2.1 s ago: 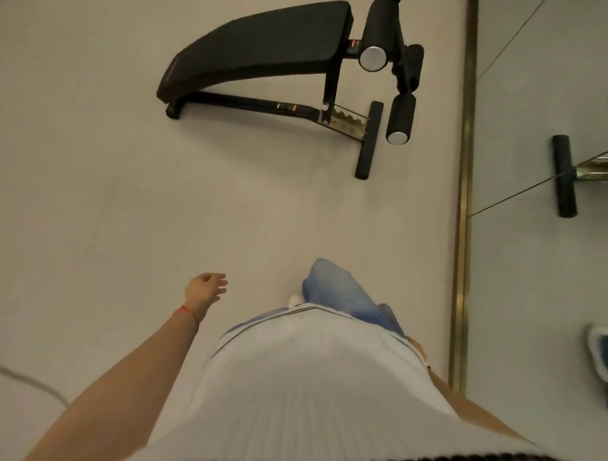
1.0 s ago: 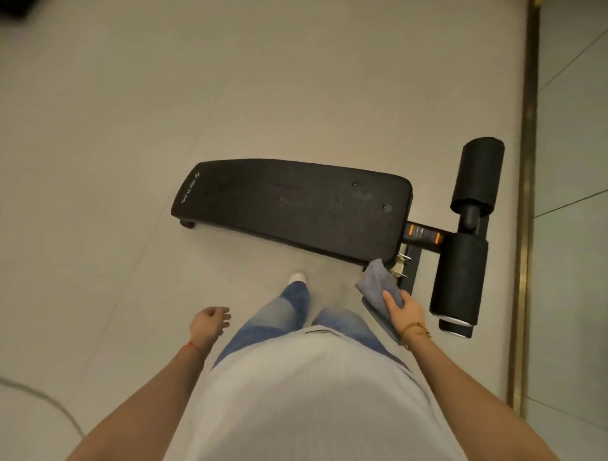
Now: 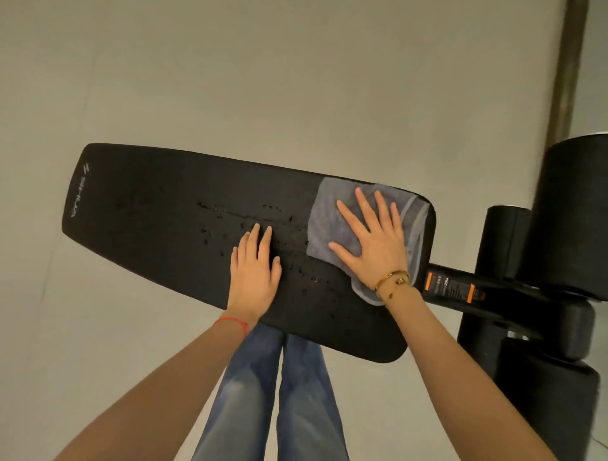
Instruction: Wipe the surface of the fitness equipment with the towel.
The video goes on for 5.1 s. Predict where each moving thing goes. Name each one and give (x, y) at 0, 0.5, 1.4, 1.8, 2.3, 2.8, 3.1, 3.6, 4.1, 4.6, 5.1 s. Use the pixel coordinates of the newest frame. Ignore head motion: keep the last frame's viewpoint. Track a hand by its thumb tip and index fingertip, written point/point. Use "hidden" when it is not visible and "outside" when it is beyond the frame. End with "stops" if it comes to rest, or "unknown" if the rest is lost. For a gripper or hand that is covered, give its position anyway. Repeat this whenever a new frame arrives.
gray towel: (366, 233) (382, 203) (401, 261) (411, 217) (370, 195) (350, 191) (388, 197) (421, 252) (421, 251) (418, 261) (416, 231)
left hand: (275, 257)/(266, 230) (278, 258)/(266, 230) (282, 255)/(268, 226) (325, 222)/(317, 188) (327, 220)/(306, 182) (322, 216)/(303, 176) (323, 216)/(304, 175) (352, 230)/(356, 189) (359, 237)/(366, 199) (356, 244)/(355, 208) (322, 220)/(311, 185)
right hand: (335, 242)/(343, 203) (352, 204)/(364, 172) (380, 271)/(387, 235) (398, 217)/(408, 187) (354, 191)/(354, 171) (333, 184)/(335, 176) (369, 183)/(372, 180) (411, 242)/(435, 239) (413, 242)/(438, 233) (410, 245)/(440, 237) (399, 221)/(433, 200)

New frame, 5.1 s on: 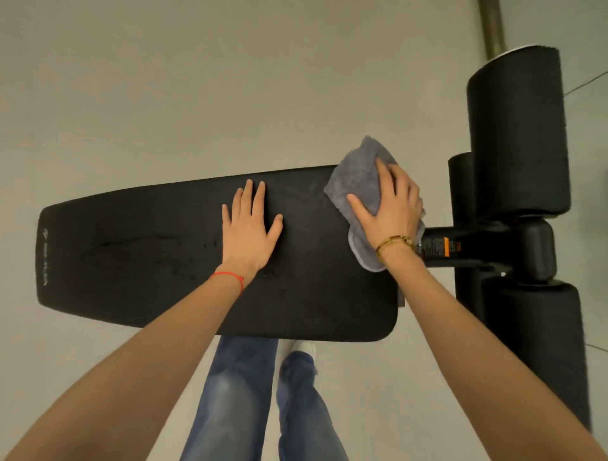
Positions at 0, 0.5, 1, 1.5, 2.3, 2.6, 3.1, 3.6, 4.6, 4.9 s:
gray towel: (371, 200) (272, 182) (246, 184) (264, 183) (297, 179) (304, 179) (277, 176) (256, 179) (296, 181) (358, 178)
left hand: (277, 215)/(258, 184) (221, 207)/(199, 184) (223, 208)/(201, 185) (223, 207)/(200, 182) (234, 205)/(211, 179) (212, 201)/(194, 178) (196, 207)/(174, 183) (194, 205)/(173, 182) (230, 206)/(220, 177) (301, 204)/(293, 167)
right hand: (351, 194)/(379, 165) (235, 181)/(253, 174) (213, 185)/(229, 177) (228, 182)/(243, 174) (263, 180)/(276, 165) (268, 178)/(278, 161) (245, 180)/(254, 167) (226, 183)/(234, 167) (261, 182)/(273, 163) (335, 173)/(351, 150)

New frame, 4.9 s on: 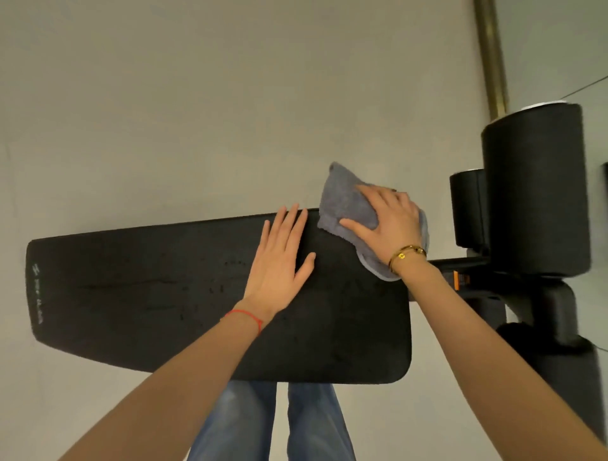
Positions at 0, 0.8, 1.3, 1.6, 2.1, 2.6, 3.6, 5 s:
gray towel: (368, 221) (407, 322) (405, 341) (398, 308) (344, 318) (309, 313) (300, 241) (199, 226)
left hand: (311, 251)/(301, 213) (340, 269)/(332, 230) (337, 312)/(332, 273) (328, 324)/(326, 286) (231, 327)/(215, 296) (213, 332)/(200, 302) (197, 276)/(177, 254) (169, 262)/(138, 241)
right hand: (344, 218)/(358, 190) (391, 320)/(417, 292) (392, 333)/(411, 313) (381, 301)/(414, 279) (304, 335)/(312, 294) (278, 323)/(280, 284) (279, 268)/(270, 227) (167, 234)/(177, 208)

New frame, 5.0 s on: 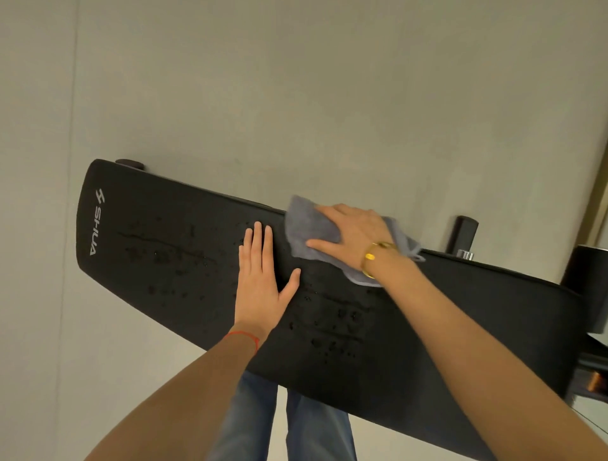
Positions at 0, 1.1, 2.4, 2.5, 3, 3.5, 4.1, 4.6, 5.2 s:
gray towel: (344, 240) (469, 278) (568, 352) (558, 386) (552, 419) (489, 370) (398, 325) (384, 289) (381, 286)
left hand: (296, 266)/(265, 230) (340, 274)/(324, 235) (474, 345)/(479, 299) (471, 345)/(478, 300) (472, 345)/(479, 302) (378, 352)/(375, 311) (302, 338)/(296, 299) (281, 331)/(271, 296) (279, 332)/(269, 297)
right hand: (310, 238)/(317, 206) (425, 268)/(432, 244) (574, 343)/(574, 322) (556, 384)/(578, 362) (536, 416)/(572, 393) (436, 360)/(469, 328) (354, 318)/(375, 285) (341, 287)/(360, 251) (336, 288)/(350, 253)

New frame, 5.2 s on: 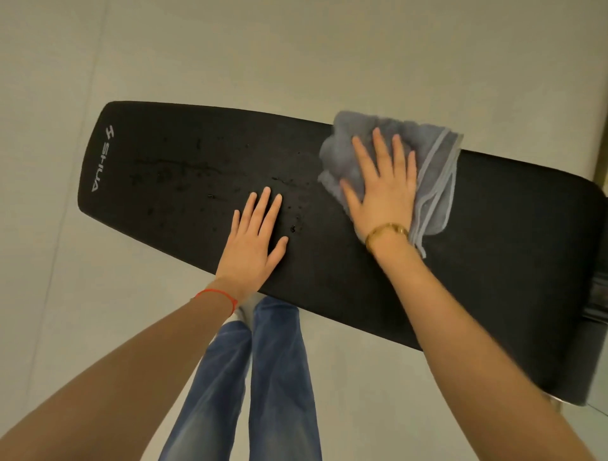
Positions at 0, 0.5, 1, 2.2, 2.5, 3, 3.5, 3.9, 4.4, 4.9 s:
gray towel: (391, 176) (393, 179) (375, 172) (382, 180) (406, 244) (375, 240) (332, 219) (333, 160) (313, 236) (295, 237)
left hand: (284, 236)/(275, 196) (286, 235)/(277, 196) (265, 230)/(254, 196) (256, 234)/(243, 201) (258, 234)/(244, 203) (258, 234)/(244, 203) (259, 234)/(245, 202) (249, 233)/(242, 201) (220, 241)/(223, 209) (214, 209)/(210, 179)
right hand: (345, 183)/(360, 142) (346, 184)/(363, 144) (331, 175)/(347, 135) (337, 188)/(351, 147) (371, 258)/(374, 213) (346, 272)/(335, 226) (303, 256)/(291, 211) (294, 167)/(301, 128) (283, 246)/(282, 207) (260, 251)/(261, 212)

